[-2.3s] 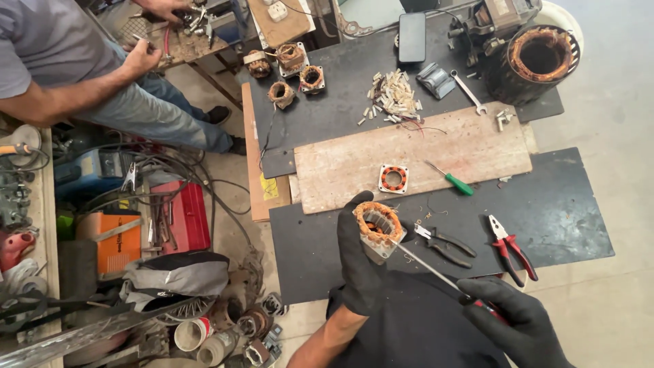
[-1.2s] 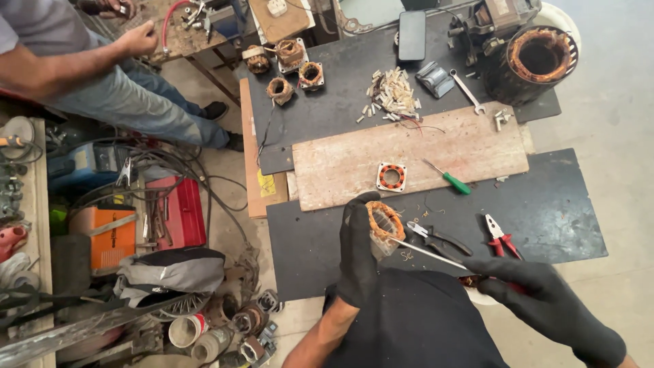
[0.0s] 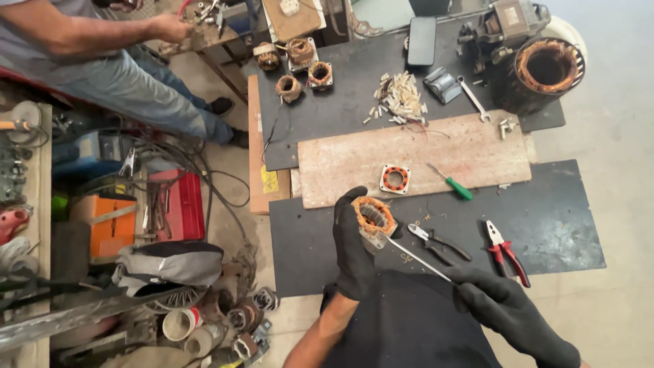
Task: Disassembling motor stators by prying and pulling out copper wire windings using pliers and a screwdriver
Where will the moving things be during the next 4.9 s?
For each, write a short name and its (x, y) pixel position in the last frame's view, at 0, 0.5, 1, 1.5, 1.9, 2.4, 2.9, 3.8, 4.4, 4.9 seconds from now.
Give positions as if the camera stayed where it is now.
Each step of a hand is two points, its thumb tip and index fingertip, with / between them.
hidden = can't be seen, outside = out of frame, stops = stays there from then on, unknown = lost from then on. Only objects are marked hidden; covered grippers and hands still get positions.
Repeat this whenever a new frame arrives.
square motor stator with copper windings: (374, 221) (377, 223) (374, 224) (383, 229) (388, 230) (382, 186) (368, 184) (375, 215) (382, 242) (388, 230)
long red-handled screwdriver: (448, 279) (449, 282) (458, 286) (451, 276) (451, 275) (469, 196) (348, 305) (282, 315) (456, 234) (467, 231)
left hand: (348, 208)/(365, 193) (353, 211)/(365, 195) (361, 217)/(362, 195) (363, 214)/(375, 200) (364, 208)/(384, 201) (367, 192)/(374, 201) (348, 204)/(355, 203) (396, 217)/(394, 202) (376, 214)/(400, 218) (383, 228)/(371, 199)
right hand: (468, 289)/(445, 276) (468, 293)/(449, 280) (479, 289)/(456, 288) (465, 286)/(448, 274) (461, 283)/(447, 282) (450, 216)/(443, 189) (379, 307)/(359, 306) (305, 293)/(314, 295) (462, 248)/(451, 235) (506, 226)/(472, 223)

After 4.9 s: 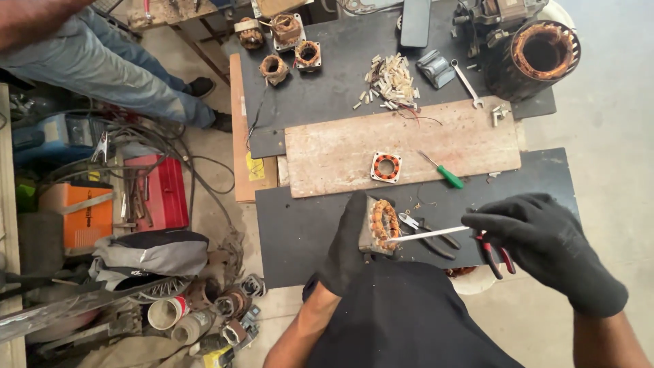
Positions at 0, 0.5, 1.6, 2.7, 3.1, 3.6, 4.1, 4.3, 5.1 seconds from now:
square motor stator with copper windings: (380, 226) (377, 230) (386, 243) (383, 234) (380, 221) (383, 220) (380, 236) (391, 252) (380, 228)
long red-handled screwdriver: (462, 229) (463, 217) (451, 218) (443, 236) (420, 249) (409, 244) (423, 249) (441, 252) (432, 231)
left hand: (375, 225)/(362, 193) (373, 241)/(357, 206) (380, 214)/(381, 233) (368, 198)/(402, 232) (362, 190)/(392, 204) (360, 192)/(399, 214) (402, 259)/(385, 223) (403, 279)/(384, 223) (407, 252)/(380, 206)
right hand: (503, 224)/(468, 220) (516, 207)/(469, 205) (520, 183)/(461, 194) (458, 241)/(441, 234) (433, 257)/(418, 251) (425, 252)/(417, 260) (433, 259)/(441, 272) (451, 262)/(466, 267) (416, 245)/(413, 236)

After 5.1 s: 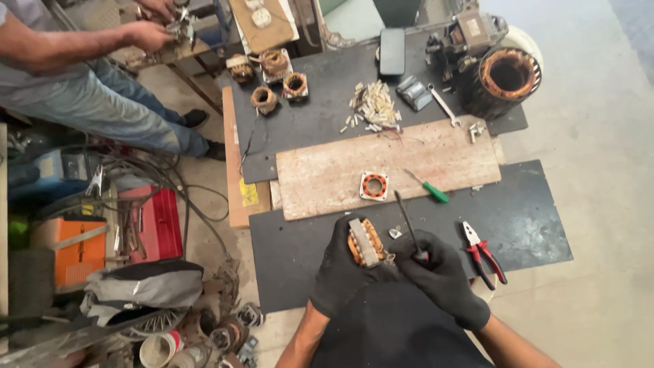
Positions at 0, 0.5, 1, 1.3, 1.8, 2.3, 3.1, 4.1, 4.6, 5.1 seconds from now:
square motor stator with copper windings: (366, 242) (370, 250) (372, 265) (366, 256) (364, 240) (349, 242) (360, 261) (322, 269) (323, 270) (362, 269)
long red-handled screwdriver: (415, 242) (414, 237) (412, 237) (412, 240) (398, 215) (398, 214) (389, 241) (348, 248) (368, 262) (401, 252)
left hand: (391, 264)/(365, 222) (391, 296)/(378, 229) (401, 308)/(381, 241) (392, 308)/(370, 243) (391, 276)/(365, 218) (384, 274)/(354, 218) (377, 273)/(354, 236) (343, 288)/(319, 241) (353, 287)/(315, 243) (375, 266)/(344, 251)
right hand: (401, 257)/(398, 249) (394, 254)/(402, 251) (397, 274)/(390, 248) (393, 270)/(387, 246) (374, 251)/(378, 227) (381, 248)/(380, 227) (380, 270)/(371, 243) (341, 278)/(333, 251) (345, 287)/(355, 295) (384, 277)/(382, 279)

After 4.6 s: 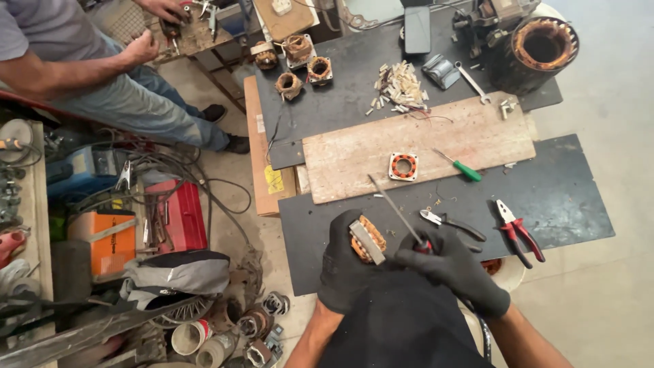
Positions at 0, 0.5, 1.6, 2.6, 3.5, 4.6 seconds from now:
square motor stator with copper windings: (367, 240) (406, 239) (460, 226) (399, 235) (383, 220) (380, 236)
long red-handled screwdriver: (412, 231) (446, 219) (479, 196) (422, 226) (455, 193) (473, 223)
left hand: (398, 256)/(357, 214) (417, 237)/(388, 221) (448, 225)/(446, 214) (427, 250)/(380, 207) (423, 228)/(381, 199) (344, 228)/(382, 215)
right hand: (390, 257)/(401, 264) (430, 245)/(427, 247) (471, 222)/(505, 233) (413, 239)/(438, 239) (434, 216)/(455, 229) (472, 233)/(472, 213)

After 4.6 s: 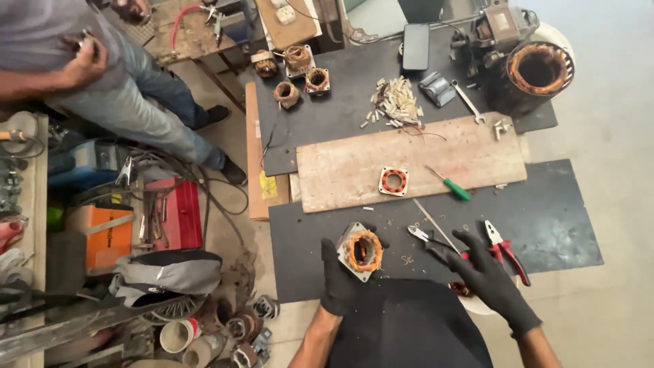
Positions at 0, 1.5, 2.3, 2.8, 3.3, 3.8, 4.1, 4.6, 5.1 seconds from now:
square motor stator with copper windings: (361, 251) (487, 252) (465, 236) (444, 240) (410, 237) (349, 209) (346, 200) (351, 198) (347, 183)
long red-handled screwdriver: (454, 246) (569, 240) (535, 221) (500, 235) (487, 256) (418, 290) (401, 280) (400, 269) (390, 248)
small curled strand of winding: hidden (594, 236) (553, 213) (512, 230) (499, 247) (428, 277) (418, 279) (414, 276) (400, 235)
left hand: (325, 240)/(365, 231) (465, 240)/(488, 227) (437, 211)/(464, 214) (405, 210)/(449, 217) (386, 233)/(414, 222) (322, 213)/(329, 192) (319, 206)/(320, 185) (331, 209)/(331, 192) (323, 182)/(329, 169)
right hand: (451, 256)/(453, 236) (601, 246)/(590, 233) (559, 228)/(556, 220) (516, 248)/(519, 239) (507, 277)/(494, 258) (432, 309)/(416, 280) (419, 306)/(405, 277) (412, 300)/(410, 274) (400, 266)/(387, 238)

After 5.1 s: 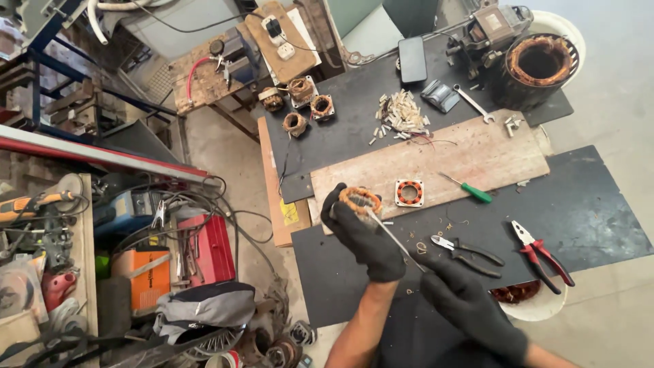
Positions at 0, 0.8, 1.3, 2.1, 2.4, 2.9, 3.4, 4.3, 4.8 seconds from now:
square motor stator with copper windings: (360, 204) (387, 220) (393, 232) (399, 237) (399, 242) (330, 254) (314, 275) (409, 272) (458, 256)
long red-handled screwdriver: (414, 262) (449, 226) (432, 233) (424, 217) (424, 203) (420, 243) (452, 253) (488, 293) (527, 283)
left hand: (337, 208)/(341, 194) (356, 222)/(368, 199) (370, 228)/(377, 216) (379, 206)/(389, 206) (404, 238)/(401, 221) (303, 250)/(321, 244) (283, 290)/(313, 237) (379, 267)/(413, 235) (440, 257)/(451, 225)
right hand: (426, 279)/(409, 252) (423, 243)/(434, 248) (423, 239)/(428, 238) (410, 223)/(408, 223) (407, 216)/(408, 221) (414, 276)/(413, 274) (441, 270)/(442, 255) (503, 324)/(491, 290) (563, 317)/(542, 283)

